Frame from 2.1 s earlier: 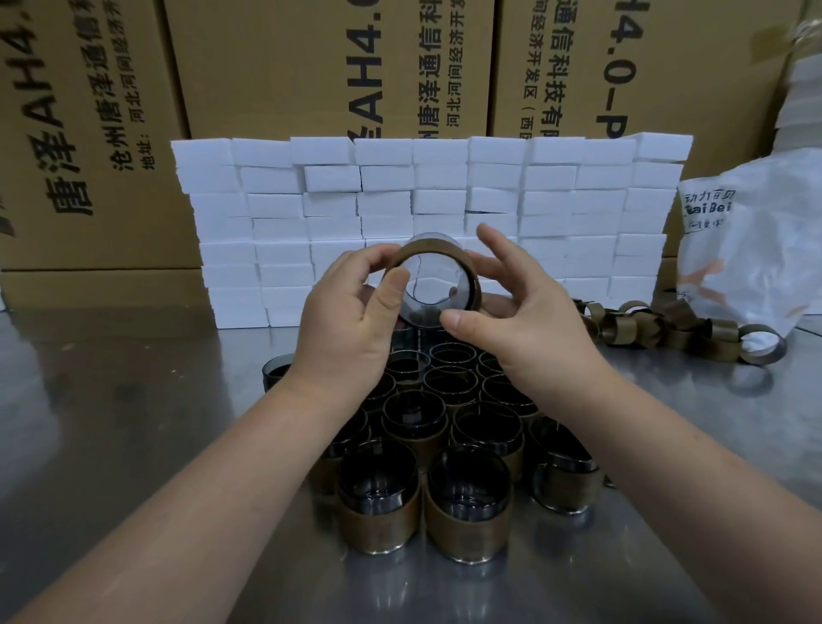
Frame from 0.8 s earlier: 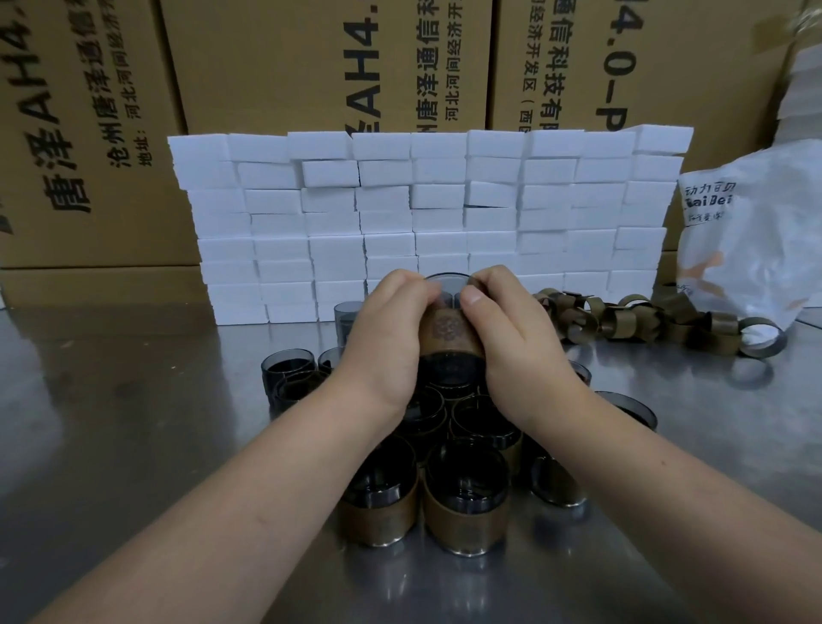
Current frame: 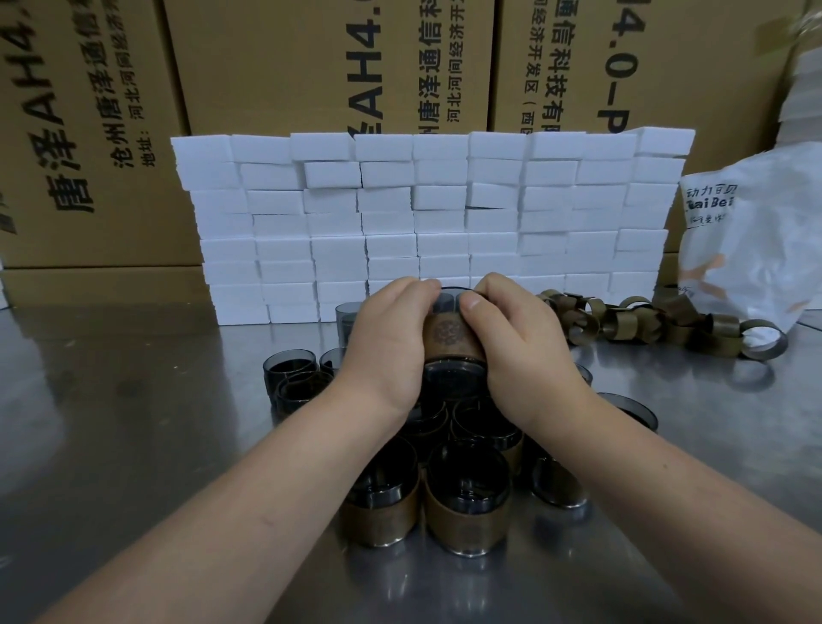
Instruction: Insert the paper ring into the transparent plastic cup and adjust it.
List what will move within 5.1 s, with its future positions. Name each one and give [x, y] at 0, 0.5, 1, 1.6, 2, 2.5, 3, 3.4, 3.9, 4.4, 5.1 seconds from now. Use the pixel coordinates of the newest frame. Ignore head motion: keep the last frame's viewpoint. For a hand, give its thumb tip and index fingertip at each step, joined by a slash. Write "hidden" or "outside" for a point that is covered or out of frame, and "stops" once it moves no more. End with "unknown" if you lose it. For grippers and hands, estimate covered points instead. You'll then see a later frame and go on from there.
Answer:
smoky transparent plastic cup: [453, 342] [452, 347] [451, 347] [436, 328] [428, 334] [443, 321] [338, 311] [292, 299] [336, 353] [335, 346] [335, 346]
brown paper ring: [451, 337] [450, 338] [448, 337] [431, 303] [427, 310] [450, 294] [350, 314] [309, 286] hidden hidden [328, 356]
left hand: [432, 281]/[426, 318] [437, 267]/[424, 314] [440, 254]/[431, 306] [394, 231]/[415, 309] [383, 241]/[408, 310] [439, 279]/[451, 282] [330, 299]/[340, 308] [316, 302]/[320, 304] [332, 330]/[329, 342] [406, 380]/[408, 390] [438, 378]/[419, 353]
right hand: [460, 293]/[481, 330] [457, 292]/[482, 334] [461, 295]/[468, 337] [447, 292]/[422, 237] [438, 333]/[413, 244] [424, 312]/[430, 238] [407, 341]/[401, 316] [377, 419]/[370, 391] [373, 410]/[364, 383] [398, 381]/[388, 388] [557, 284]/[537, 266]

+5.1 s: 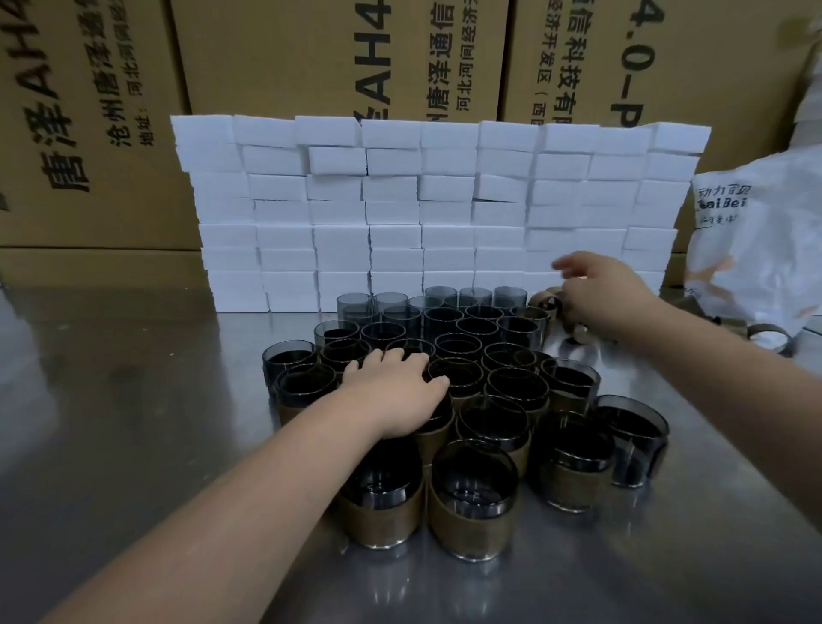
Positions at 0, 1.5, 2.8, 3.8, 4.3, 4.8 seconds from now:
smoky transparent plastic cup: [519, 335] [519, 335] hidden [512, 349] [468, 300] [474, 297]
brown paper ring: hidden [587, 322] [480, 311] [504, 296] [543, 254] [531, 245]
left hand: [442, 373]/[423, 347] [445, 372]/[427, 347] [444, 371]/[426, 347] [446, 372]/[426, 347] [487, 356]/[473, 295] [491, 343]/[460, 242]
right hand: [567, 281]/[547, 261] [573, 338]/[589, 326] [494, 324]/[489, 328] [520, 318]/[515, 308] [491, 270]/[494, 269] [499, 245]/[493, 264]

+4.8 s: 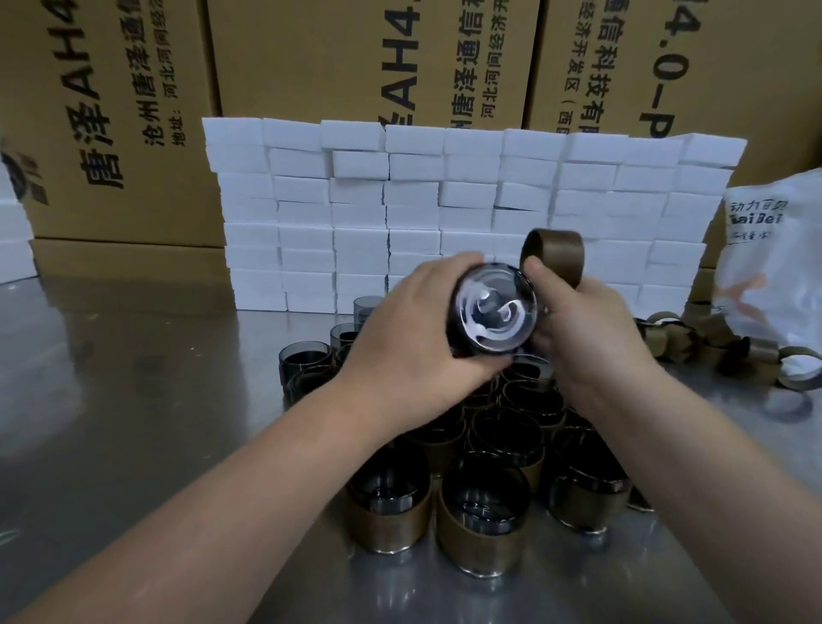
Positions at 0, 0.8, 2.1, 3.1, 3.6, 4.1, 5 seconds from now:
smoky transparent plastic cup: [493, 310] [452, 280] [474, 301] [466, 296] [479, 294] [462, 311] [455, 321]
brown paper ring: [554, 257] [480, 311] [481, 284] [473, 282] [485, 277] [467, 313] [462, 317]
left hand: [508, 356]/[481, 252] [453, 316]/[424, 226] [456, 287]/[468, 244] [435, 269]/[457, 238] [456, 269]/[476, 237] [442, 264]/[464, 264] [438, 273]/[425, 308]
right hand: [520, 256]/[513, 275] [503, 301]/[487, 236] [501, 309]/[470, 264] [483, 308]/[472, 255] [489, 267]/[471, 260] [470, 336]/[462, 256] [458, 349]/[452, 282]

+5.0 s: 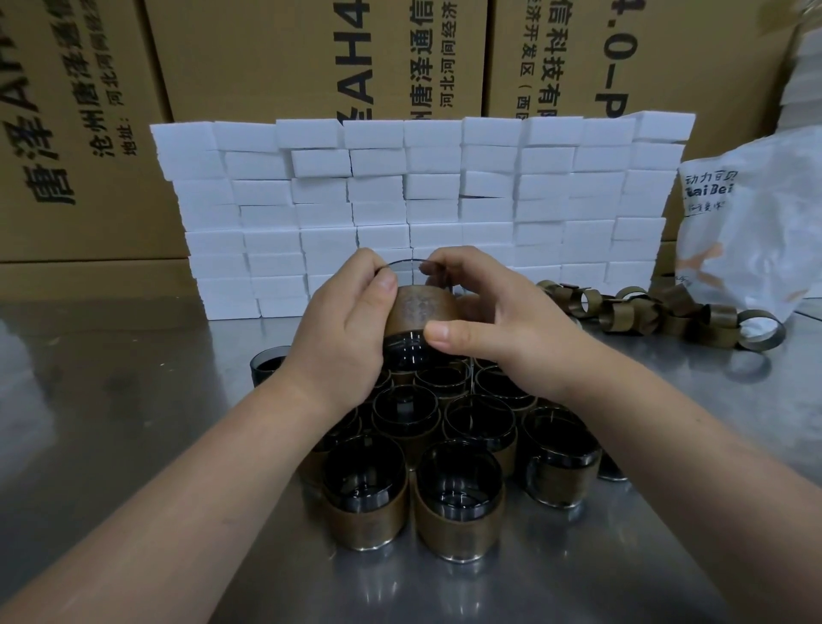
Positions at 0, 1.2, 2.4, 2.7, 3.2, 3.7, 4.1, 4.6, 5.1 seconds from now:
smoky transparent plastic cup: [417, 315] [400, 298] [510, 285] [550, 320] [536, 335] [514, 325] [502, 337] stops
brown paper ring: [419, 311] [398, 286] [495, 294] [537, 326] [529, 346] [506, 334] [499, 347] [506, 346] [506, 346]
left hand: [390, 269]/[384, 305] [372, 246]/[377, 287] [477, 387]/[458, 329] [489, 423]/[469, 376] stops
right hand: [415, 343]/[407, 277] [417, 294]/[430, 214] [518, 302]/[521, 303] [557, 327]/[560, 346] [549, 330]/[542, 328] [522, 325]/[524, 330] [512, 336]/[510, 343] [600, 341]/[588, 298] [624, 336]/[631, 340]

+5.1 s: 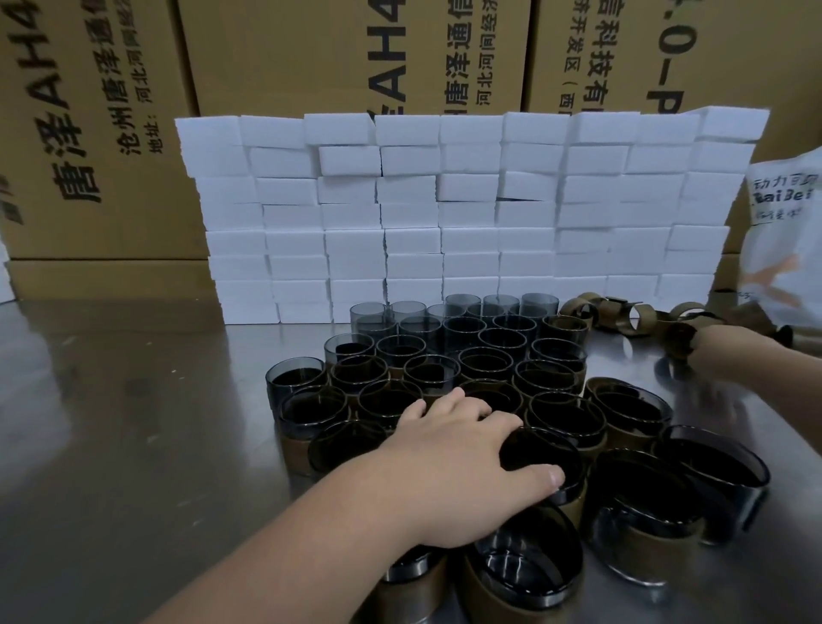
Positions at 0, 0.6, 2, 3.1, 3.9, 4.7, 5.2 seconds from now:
smoky transparent plastic cup: [420, 332] [420, 332] [420, 332] hidden [572, 243] [431, 254] [478, 265]
brown paper ring: [681, 340] [663, 330] [595, 292] [428, 316] [713, 181] [537, 249] [506, 285]
left hand: [555, 468]/[520, 407] [557, 466]/[521, 408] [556, 464]/[521, 409] [557, 462]/[517, 406] [550, 409]/[496, 309] [486, 296]/[407, 215] [505, 329]/[435, 209]
right hand: [688, 358]/[695, 362] [664, 340]/[680, 330] [608, 283]/[604, 286] [452, 317]/[449, 314] [628, 214]/[635, 207] [540, 243]/[514, 241] [538, 276]/[481, 197]

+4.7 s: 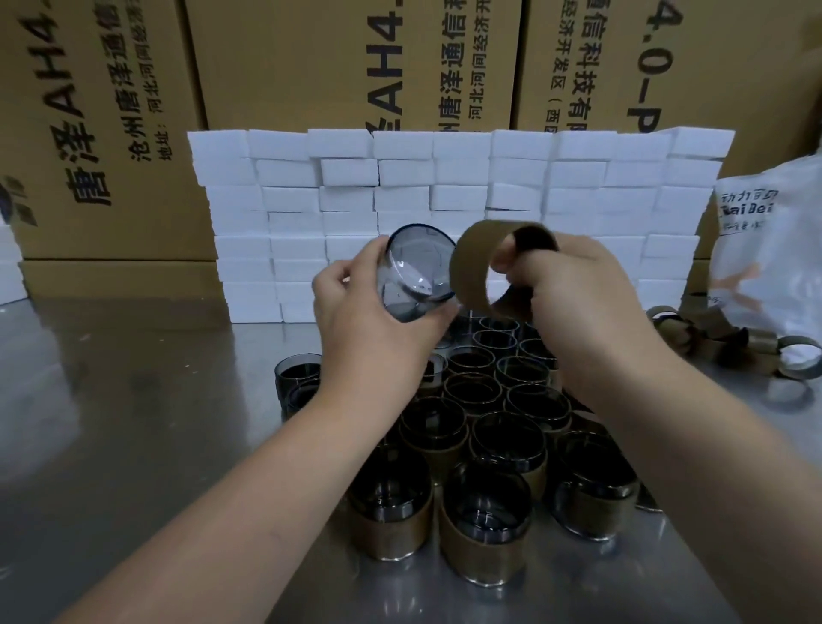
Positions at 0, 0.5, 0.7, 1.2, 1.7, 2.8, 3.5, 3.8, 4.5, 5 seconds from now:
smoky transparent plastic cup: [417, 272] [455, 281] [478, 283] [459, 286] [453, 278] [455, 263] [470, 297] [476, 310] [475, 344] [474, 358]
brown paper ring: [502, 268] [481, 294] [489, 288] [468, 276] [456, 268] [458, 257] [461, 299] [466, 341] [467, 368] [465, 375]
left hand: [464, 303]/[400, 234] [480, 331]/[423, 230] [487, 302]/[442, 229] [431, 269]/[437, 232] [419, 264]/[444, 240] [440, 217]/[414, 200] [421, 241]/[459, 245] [398, 219]/[463, 255] [374, 222]/[433, 316] [386, 226]/[426, 337]
right hand: [506, 262]/[482, 263] [506, 288]/[460, 222] [514, 289]/[473, 231] [443, 298]/[461, 226] [456, 318]/[447, 253] [465, 291]/[480, 209] [470, 236]/[442, 256] [517, 214]/[456, 267] [524, 225]/[484, 319] [519, 229]/[491, 338]

